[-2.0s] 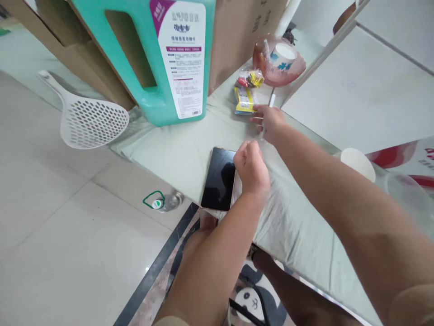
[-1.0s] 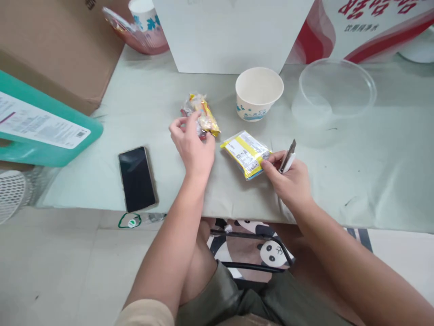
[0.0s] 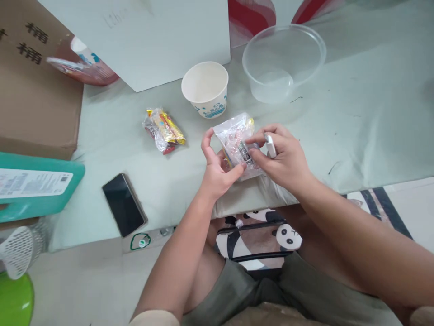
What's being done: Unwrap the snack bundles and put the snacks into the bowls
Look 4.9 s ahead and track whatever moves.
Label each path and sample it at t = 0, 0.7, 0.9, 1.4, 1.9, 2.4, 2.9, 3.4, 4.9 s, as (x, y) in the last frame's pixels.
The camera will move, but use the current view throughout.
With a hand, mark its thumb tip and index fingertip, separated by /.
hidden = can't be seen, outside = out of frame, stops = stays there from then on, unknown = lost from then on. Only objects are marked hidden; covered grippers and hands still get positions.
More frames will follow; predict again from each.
white utility knife: (270, 146) (262, 131) (258, 140) (246, 145) (231, 152) (226, 156) (274, 129) (282, 137) (282, 137)
bundle of flat yellow and white snack packets: (236, 147) (232, 144) (228, 143) (229, 142) (211, 138) (194, 135) (214, 142) (239, 163) (239, 157)
clear plastic wrap sheet: hidden hidden hidden hidden hidden hidden hidden (253, 146) (236, 194)
left hand: (246, 164)/(218, 130) (234, 161)/(232, 147) (229, 160)/(227, 147) (231, 163)/(231, 148) (217, 155)/(211, 142) (198, 149)/(185, 138) (212, 150)/(187, 128) (236, 173)/(233, 138) (229, 161)/(221, 141)
right hand: (251, 150)/(244, 143) (257, 142)/(251, 142) (259, 140)/(247, 148) (252, 154)/(237, 134) (245, 167)/(229, 149) (241, 171)/(224, 156) (278, 139)/(275, 131) (255, 135)/(259, 137) (247, 157)/(244, 146)

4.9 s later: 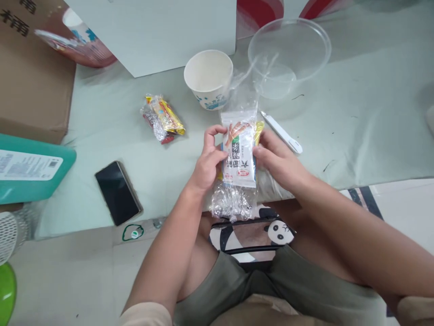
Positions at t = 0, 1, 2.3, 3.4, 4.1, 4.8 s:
bundle of flat yellow and white snack packets: (240, 149) (244, 146) (246, 155) (292, 45) (280, 60) (280, 60)
clear plastic wrap sheet: (235, 186) (214, 167) (125, 145) (194, 142) (215, 168) (241, 160)
left hand: (230, 153)/(223, 133) (185, 109)/(187, 128) (19, 143)/(39, 137) (117, 113)/(126, 128) (177, 137)/(175, 147) (219, 150)/(214, 150)
right hand: (248, 149)/(245, 138) (249, 136)/(233, 145) (266, 127)/(229, 137) (291, 32)/(296, 28) (229, 146)/(221, 140) (282, 131)/(276, 140)

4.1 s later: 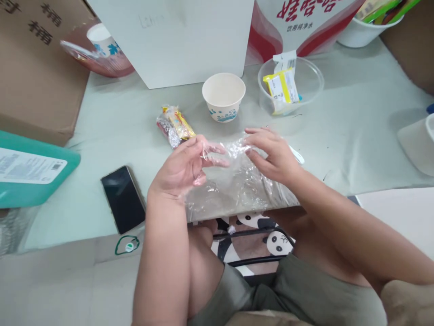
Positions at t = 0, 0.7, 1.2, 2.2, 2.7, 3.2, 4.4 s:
clear plastic wrap sheet: (234, 172) (255, 166) (245, 167) (242, 163) (250, 168) (248, 171) (241, 153)
left hand: (209, 142)/(202, 151) (237, 156)/(231, 157) (217, 150)/(212, 151) (190, 137)/(190, 147) (212, 162)/(202, 144) (203, 151)/(196, 157) (182, 130)/(185, 139)
right hand: (245, 153)/(237, 148) (291, 142)/(285, 150) unknown

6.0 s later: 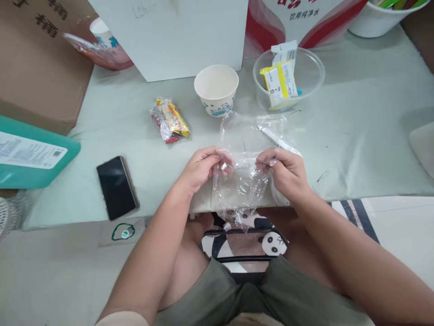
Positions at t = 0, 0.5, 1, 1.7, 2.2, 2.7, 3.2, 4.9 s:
left hand: (225, 157)/(227, 159) (225, 145)/(224, 157) (228, 156)/(224, 136) (229, 160)/(228, 153) (225, 157)/(222, 158) (232, 169)/(232, 134) (238, 162)/(238, 157) (217, 150)/(217, 154)
right hand: (266, 160)/(256, 164) (267, 158)/(249, 172) (248, 162)/(261, 138) (252, 158)/(248, 148) (260, 152)/(258, 163) (243, 166)/(239, 161) (243, 164)/(240, 157) (214, 86)/(218, 86)

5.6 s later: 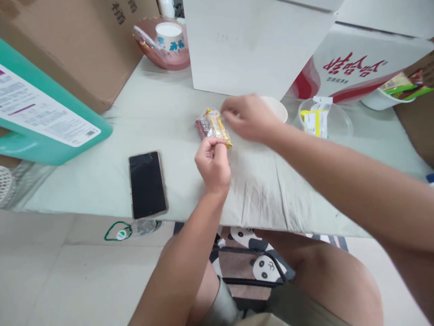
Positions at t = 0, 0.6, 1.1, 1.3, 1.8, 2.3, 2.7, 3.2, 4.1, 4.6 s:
white utility knife: (308, 172) (308, 172) (308, 172) (308, 172) (308, 172) (314, 161) (303, 178) (320, 193) (305, 191) (305, 209)
wrapped bundle of red and gold snack bars: (213, 128) (230, 152) (264, 184) (273, 182) (275, 181) (278, 181) (280, 181) (284, 181) (280, 180) (279, 180)
left hand: (222, 146)/(226, 148) (215, 144)/(216, 144) (261, 166)/(265, 166) (270, 166)/(273, 162) (272, 186)/(274, 162) (277, 186)/(276, 169) (279, 186)/(277, 169) (280, 185)/(278, 173) (279, 185)/(272, 178) (275, 181)/(274, 179)
right hand: (227, 113)/(221, 116) (231, 173)/(227, 156) (270, 203)/(270, 192) (279, 197)/(276, 190) (309, 182)/(309, 173) (324, 178)/(323, 169) (312, 188)/(302, 175) (306, 199)/(302, 190) (297, 191)/(292, 187) (296, 205)/(293, 202)

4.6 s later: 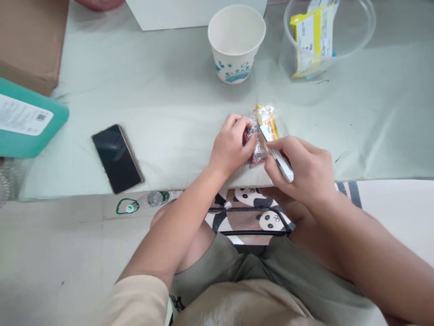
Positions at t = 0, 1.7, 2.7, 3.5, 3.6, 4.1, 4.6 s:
white utility knife: (278, 158) (354, 135) (304, 112) (312, 113) stops
left hand: (254, 135)/(252, 132) (254, 134)/(251, 135) (247, 144)/(250, 148) (248, 134)/(256, 112) (246, 130)/(250, 117) (231, 121)/(231, 125) (240, 123)/(239, 122)
right hand: (269, 156)/(267, 154) (335, 143)/(337, 132) (307, 125)/(299, 108) (266, 167)/(259, 173) (268, 168)/(261, 173) (301, 139)/(294, 139) (287, 139)/(288, 120)

